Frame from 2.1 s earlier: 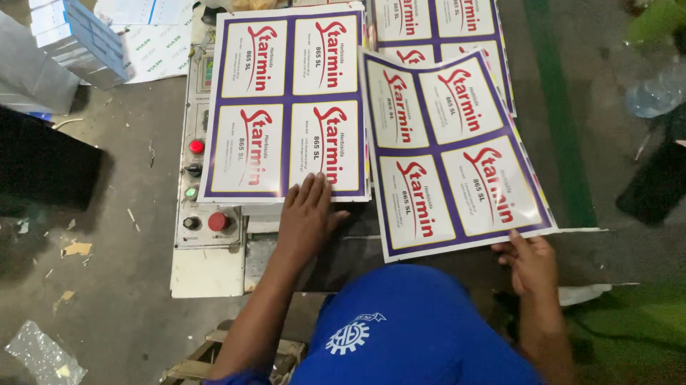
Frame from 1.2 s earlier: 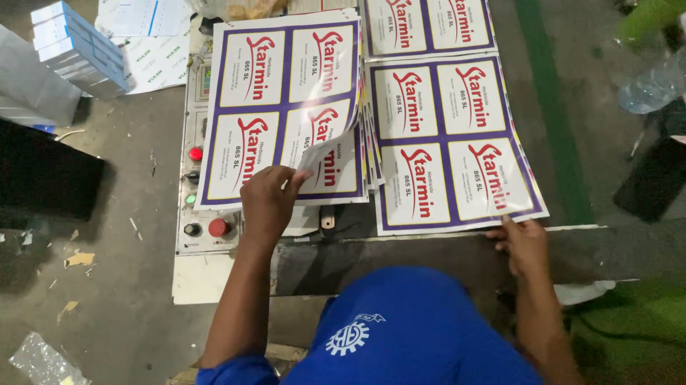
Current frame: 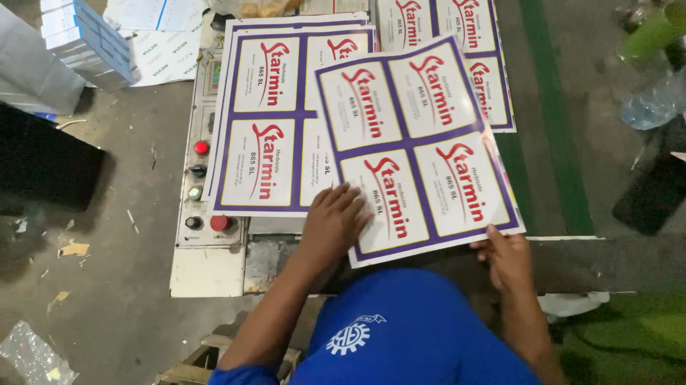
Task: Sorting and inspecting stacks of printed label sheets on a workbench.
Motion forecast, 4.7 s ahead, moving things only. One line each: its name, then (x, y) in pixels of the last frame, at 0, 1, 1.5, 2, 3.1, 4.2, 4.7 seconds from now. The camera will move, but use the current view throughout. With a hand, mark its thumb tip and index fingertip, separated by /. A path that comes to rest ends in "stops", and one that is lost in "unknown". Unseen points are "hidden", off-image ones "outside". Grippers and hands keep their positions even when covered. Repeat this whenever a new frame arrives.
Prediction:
Starmin label sheet: (407, 144) (452, 146) (442, 102) stops
Starmin label sheet: (299, 114) (298, 118) (321, 152) (383, 153) (454, 154) (418, 55) (418, 55)
Starmin label sheet: hidden hidden (263, 52) (263, 52) (292, 113) (270, 99) (331, 155)
left hand: (370, 214)/(364, 201) (324, 188)/(320, 186) (395, 230)/(393, 223) (361, 209)/(358, 193) (315, 185)/(309, 186) (329, 193)/(328, 183) (400, 241)/(395, 225)
right hand: (490, 228)/(486, 224) (509, 219)/(506, 215) (448, 230)/(438, 222) (481, 223)/(476, 220) (512, 229)/(511, 227) (460, 183)/(455, 176) (439, 206)/(436, 200)

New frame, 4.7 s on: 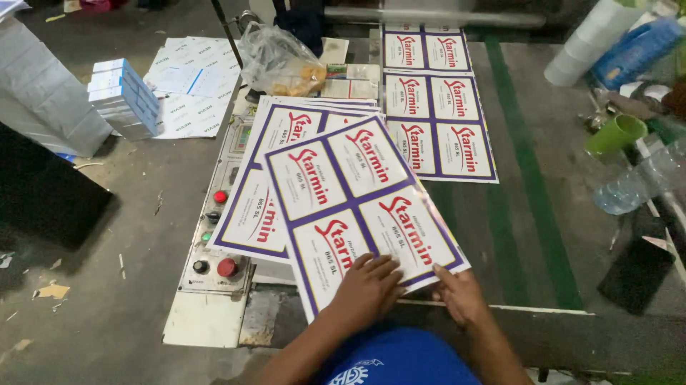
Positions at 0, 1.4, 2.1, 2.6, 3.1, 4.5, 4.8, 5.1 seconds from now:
Starmin label sheet: (352, 203) (514, 166) (514, 166) (514, 166) (514, 166) hidden hidden hidden
Starmin label sheet: (281, 139) (344, 197) (393, 229) (389, 216) (281, 135) (415, 202) (470, 208) (473, 212)
Starmin label sheet: hidden hidden hidden (491, 268) (463, 221) (509, 102) stops
Starmin label sheet: hidden hidden (305, 147) (305, 147) (305, 147) (305, 147) (305, 147) (317, 173)
left hand: (402, 292)/(399, 276) (347, 274)/(346, 266) (433, 304)/(424, 304) (412, 274)/(404, 277) (125, 151)/(122, 149) (408, 284)/(408, 269) (352, 280)/(333, 237) (325, 257)/(327, 247)
right hand: (437, 267)/(434, 261) (477, 252)/(470, 248) (431, 301)/(419, 295) (431, 290)/(425, 285) (504, 291)/(507, 286) (459, 276)/(455, 275) (509, 289)/(506, 284) (506, 291)/(502, 289)

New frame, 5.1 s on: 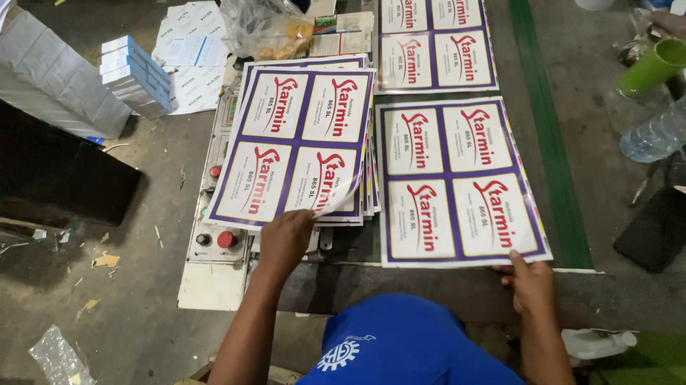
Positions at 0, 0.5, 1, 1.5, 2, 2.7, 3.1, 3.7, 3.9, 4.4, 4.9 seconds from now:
Starmin label sheet: (447, 175) outside outside outside outside outside outside outside outside hidden hidden
Starmin label sheet: (297, 142) (316, 141) (392, 150) (454, 183) (452, 189) (441, 56) stops
Starmin label sheet: hidden hidden (299, 130) (299, 130) (299, 130) (298, 125) (346, 124) (459, 175) (461, 197) (450, 166) (436, 14)
Starmin label sheet: hidden hidden hidden hidden hidden (297, 137) (297, 137) (297, 137) (297, 137) (299, 132) (352, 140)
left hand: (311, 226)/(313, 217) (342, 207)/(344, 195) (436, 251)/(432, 222) (327, 227)/(323, 206) (322, 223)/(321, 206) (267, 148)/(265, 152) (379, 200)/(384, 190) (338, 228)/(326, 198) (324, 236)/(321, 217) (304, 183)/(302, 176) (422, 223)/(417, 207)
right hand: (513, 252)/(509, 250) (489, 220)/(482, 219) (450, 228)/(444, 220) (518, 266)/(519, 257) (506, 266)/(508, 258) (512, 240)/(509, 231) (432, 225)/(424, 209) (515, 259)/(514, 251) (523, 280)/(523, 272) (496, 239)/(493, 239) (439, 241)/(431, 228)

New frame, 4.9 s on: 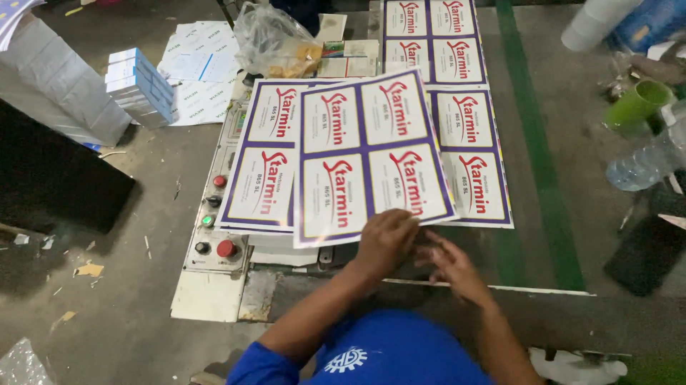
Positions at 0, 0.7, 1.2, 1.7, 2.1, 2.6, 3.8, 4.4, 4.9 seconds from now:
Starmin label sheet: (364, 149) (451, 199) (443, 205) (444, 176) (441, 41) stops
Starmin label sheet: (277, 145) (277, 145) (277, 145) (313, 142) (308, 142) (314, 148) (455, 169) (452, 62) (452, 62)
Starmin label sheet: hidden hidden hidden hidden hidden hidden (301, 142) (299, 145) (343, 139)
left hand: (419, 235)/(415, 219) (322, 234)/(318, 211) (322, 232)/(320, 217) (303, 189)/(294, 191) (288, 168)/(282, 168) (283, 143)/(284, 150) (328, 242)/(324, 214) (296, 199)/(289, 202) (404, 233)/(400, 221)
right hand: (434, 256)/(426, 243) (519, 284)/(517, 279) (512, 299)/(508, 292) (489, 255)/(483, 252) (491, 258)/(486, 252) (477, 259)/(471, 251) (498, 268)/(494, 263) (484, 233)/(479, 227) (423, 249)/(414, 232)

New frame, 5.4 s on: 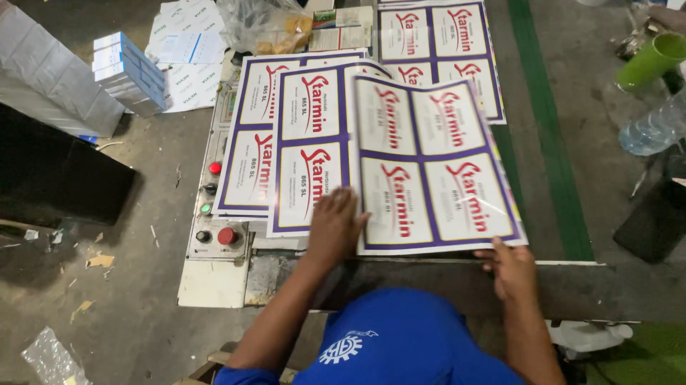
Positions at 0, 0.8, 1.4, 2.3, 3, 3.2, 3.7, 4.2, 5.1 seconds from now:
Starmin label sheet: (420, 158) (440, 146) outside outside outside outside outside outside hidden
Starmin label sheet: (334, 139) (282, 145) (338, 138) (456, 178) (451, 153) (439, 128) stops
Starmin label sheet: (260, 126) (260, 126) (260, 126) (260, 126) (298, 128) (307, 137) (386, 164) (454, 192) (442, 158)
left hand: (367, 218)/(360, 204) (311, 229)/(314, 212) (370, 223)/(371, 212) (322, 224)/(318, 211) (299, 187)/(300, 184) (352, 224)/(351, 216) (396, 241)/(395, 227) (321, 219)/(326, 207) (278, 160)/(272, 161)
right hand: (496, 239)/(494, 233) (500, 217)/(496, 215) (434, 233)/(426, 218) (513, 268)/(511, 260) (491, 231)/(482, 231) (469, 241)/(462, 233) (463, 240)/(460, 232) (531, 272)/(531, 265) (502, 227)/(498, 224)

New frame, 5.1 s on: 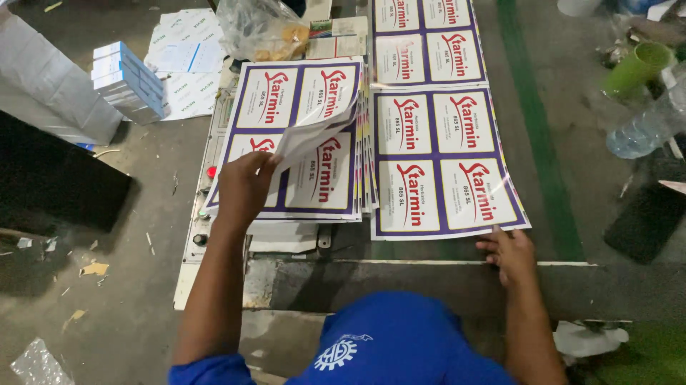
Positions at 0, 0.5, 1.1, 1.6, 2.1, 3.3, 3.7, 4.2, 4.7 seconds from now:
Starmin label sheet: (436, 156) (425, 62) (425, 62) (425, 62) (425, 62) (425, 62) hidden hidden hidden
Starmin label sheet: (292, 130) (332, 147) (419, 175) (449, 191) (437, 160) (410, 74) stops
Starmin label sheet: hidden (250, 132) (250, 132) (299, 139) (312, 143) (447, 184) (441, 193) (437, 167) (433, 131)
left hand: (277, 159)/(272, 160) (379, 217)/(379, 213) (339, 237)/(331, 203) (312, 190)/(307, 191) (333, 192)/(328, 194) (334, 224)/(331, 204) (316, 202)/(311, 202) (293, 173)/(291, 172) (268, 150)/(268, 164)
right hand: (497, 227)/(493, 225) (433, 238)/(425, 225) (495, 250)/(497, 246) (519, 272)/(522, 265) (492, 229)/(491, 226) (516, 265)/(516, 259) (517, 276)/(515, 273) (500, 241)/(497, 240) (500, 244)/(501, 235)

